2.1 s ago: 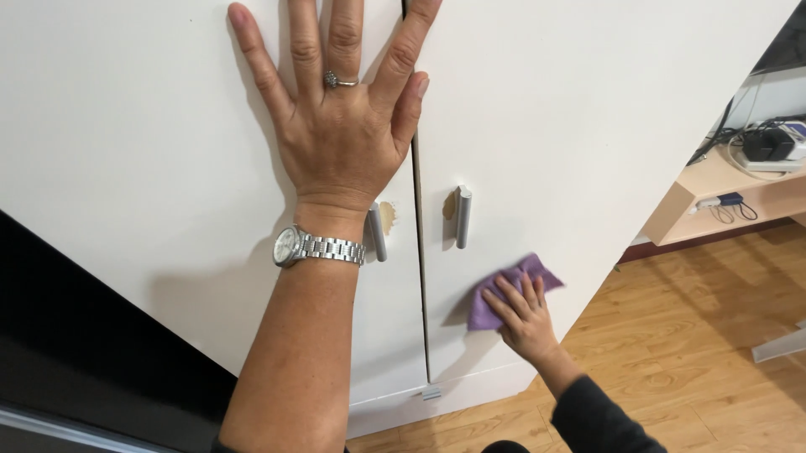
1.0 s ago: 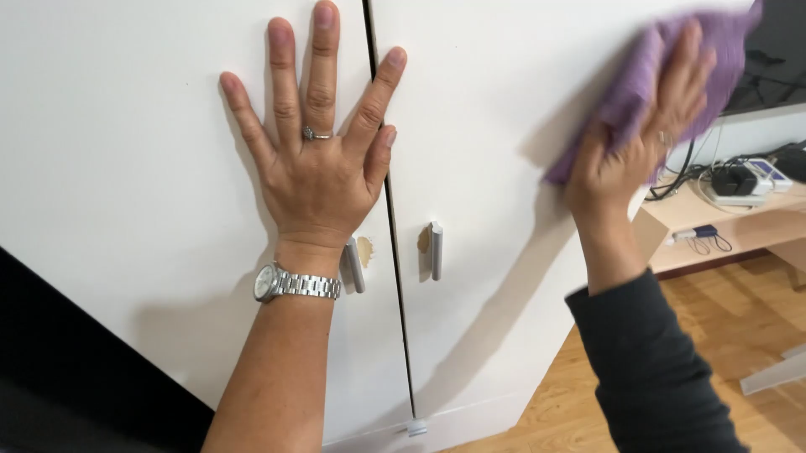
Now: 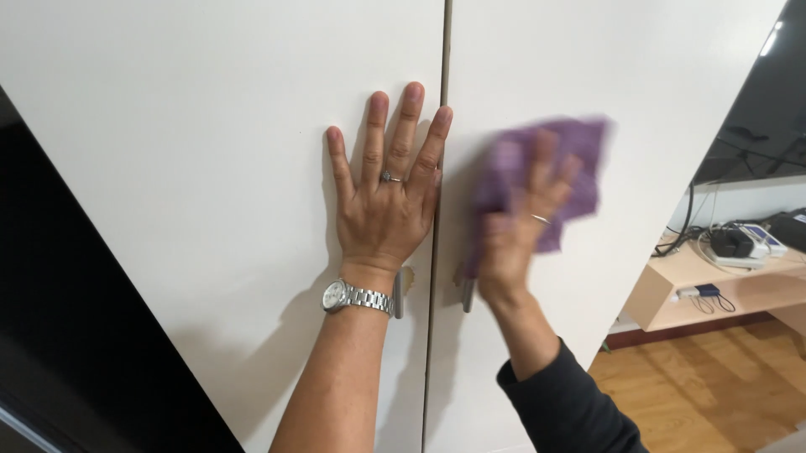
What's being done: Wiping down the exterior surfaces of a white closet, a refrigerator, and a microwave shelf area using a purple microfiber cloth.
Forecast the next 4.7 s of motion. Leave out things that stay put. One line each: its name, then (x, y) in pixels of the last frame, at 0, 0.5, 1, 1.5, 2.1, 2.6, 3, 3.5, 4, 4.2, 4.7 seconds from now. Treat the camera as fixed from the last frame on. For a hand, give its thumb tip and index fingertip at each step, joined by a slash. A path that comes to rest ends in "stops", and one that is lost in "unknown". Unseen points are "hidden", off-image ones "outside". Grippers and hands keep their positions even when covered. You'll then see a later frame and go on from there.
purple microfiber cloth: (539, 182) (600, 121) (599, 388) (613, 142) (539, 312) (595, 225) (643, 163) (537, 382) (412, 361) (435, 325) (459, 371)
left hand: (436, 156)/(443, 106) (440, 158)/(456, 109) (456, 172)/(456, 112) (450, 172)/(450, 113) (442, 187)/(445, 129) (446, 186)/(446, 129) (447, 189)/(442, 131) (443, 192)/(440, 136) (442, 187)/(445, 132) (425, 177)/(446, 131) (473, 203)/(465, 139)
right hand: (491, 215)/(532, 161) (549, 142)/(549, 96) (611, 364)/(613, 362) (569, 200)/(573, 144) (518, 337)/(532, 299) (547, 241)/(604, 208) (594, 205)/(641, 148) (532, 384)/(560, 385) (402, 383)/(382, 382) (435, 363)/(432, 320) (464, 383)/(446, 369)

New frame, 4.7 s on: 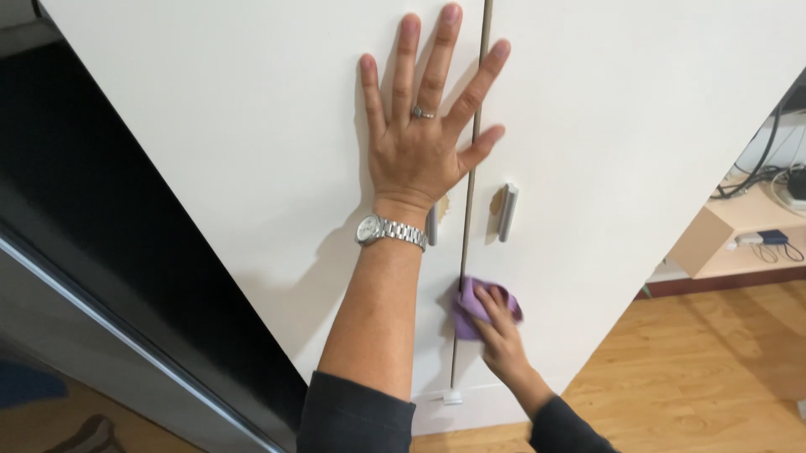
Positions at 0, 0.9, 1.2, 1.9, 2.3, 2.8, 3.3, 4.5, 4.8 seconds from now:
purple microfiber cloth: (485, 306) (724, 159) (641, 276) (591, 293) (650, 138) outside hidden (469, 90) (661, 43)
left hand: (505, 119)/(499, 43) (449, 109)/(469, 46) (441, 112)/(462, 54) (409, 108)/(447, 66) (386, 116)/(420, 63) (374, 117)/(390, 57) (419, 104)/(419, 36) (415, 89)/(413, 27) (411, 100)/(412, 31)
right hand: (489, 317)/(472, 304) (692, 183)/(734, 139) (613, 278)/(656, 263) (564, 312)/(591, 288) (598, 166)/(642, 127) (441, 9)/outside unknown

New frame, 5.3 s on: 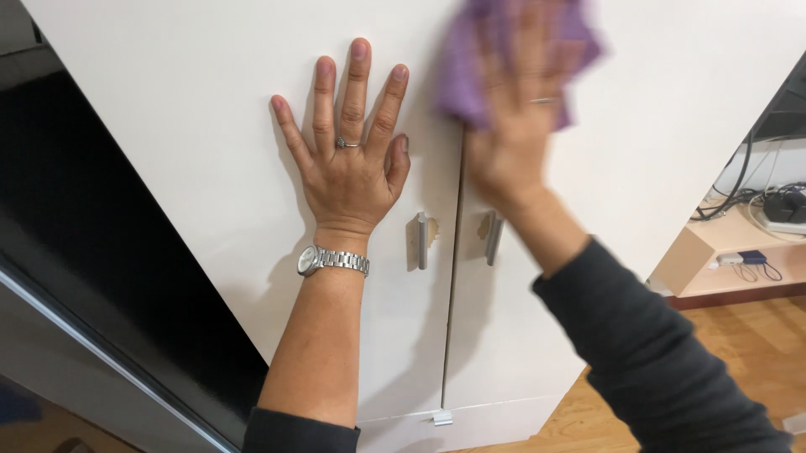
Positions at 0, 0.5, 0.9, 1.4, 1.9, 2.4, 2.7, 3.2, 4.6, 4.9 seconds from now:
purple microfiber cloth: (514, 60) (761, 47) (528, 38) (517, 54) (510, 182) (437, 215) (433, 35) (461, 49) (113, 80) (348, 71)
left hand: (407, 133)/(396, 70) (407, 135)/(396, 69) (404, 138)/(391, 71) (454, 141)/(432, 82) (481, 170)/(484, 147) (438, 109)/(420, 102) outside outside (128, 69)/(41, 44) (400, 86)/(383, 20)
right hand: (475, 95)/(490, 35) (720, 86)/outside (476, 101)/(511, 16) (509, 94)/(501, 27) (541, 165)/(613, 48) (540, 142)/(532, 119) (650, 62)/(666, 4) (644, 83)/(654, 26) (644, 84)/(660, 21) (648, 83)/(660, 22)

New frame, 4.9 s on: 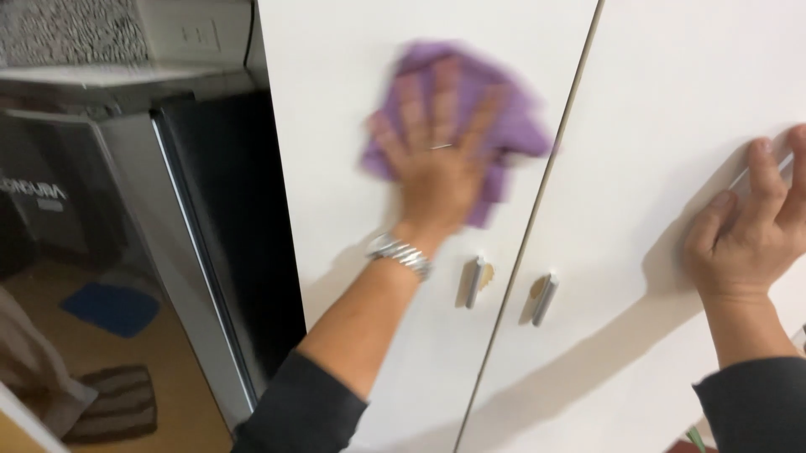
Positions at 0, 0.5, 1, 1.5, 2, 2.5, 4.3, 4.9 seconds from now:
purple microfiber cloth: (456, 126) (680, 147) (307, 62) (562, 158) (707, 74) (429, 37) (318, 198) (644, 217)
left hand: (496, 146)/(496, 93) (689, 163)/(771, 134) (334, 76)/(304, 16) (603, 223)/(653, 163) (699, 94)/outside (424, 10)/outside (338, 204)/(323, 162) (661, 238)/(724, 213)
right hand: (744, 196)/(764, 143) (784, 215)/(798, 152) (780, 213)/(792, 152) (775, 220)/(790, 153) (781, 215)/(795, 156) (769, 208)/(784, 151) unknown

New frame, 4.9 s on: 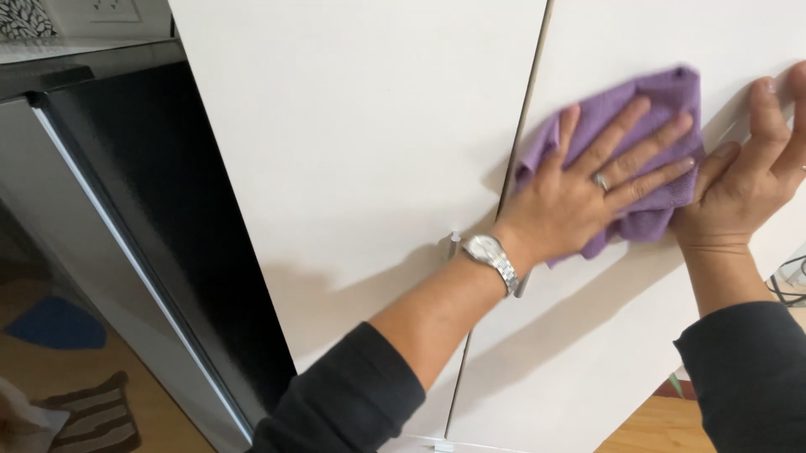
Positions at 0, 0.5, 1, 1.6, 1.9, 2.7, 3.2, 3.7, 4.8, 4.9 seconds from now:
purple microfiber cloth: (613, 164) (509, 70) (370, 245) (617, 175) (433, 78) (471, 126) (608, 9) (635, 133) hidden hidden
left hand: (631, 184)/(693, 150) (508, 96)/(557, 32) (381, 245)/(404, 226) (589, 172)/(669, 162) (422, 83)/(460, 37) (484, 184)/(505, 117) outside (661, 183)/(716, 116) (431, 154)/(427, 94) (431, 153)/(427, 93)
right hand: (752, 149)/(766, 84) (751, 153)/(760, 83) (745, 147)/(762, 82) (756, 144)/(756, 85) (752, 150)/(758, 85) (746, 148)/(757, 87) (748, 154)/(754, 95) (763, 159)/(784, 106) unknown

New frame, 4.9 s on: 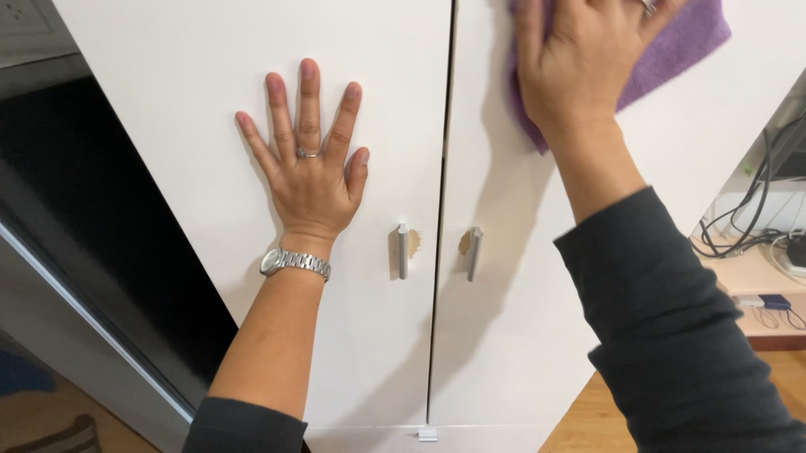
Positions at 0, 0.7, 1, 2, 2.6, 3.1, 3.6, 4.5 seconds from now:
purple microfiber cloth: hidden (620, 203) (594, 190) (476, 134) (442, 264) (430, 82) (497, 120) (595, 177)
left hand: (367, 147)/(355, 87) (366, 148)/(356, 86) (365, 149)/(356, 90) (366, 150)/(359, 90) (365, 153)/(359, 95) (357, 150)/(349, 111) (363, 148)/(351, 88) (365, 152)/(352, 88)

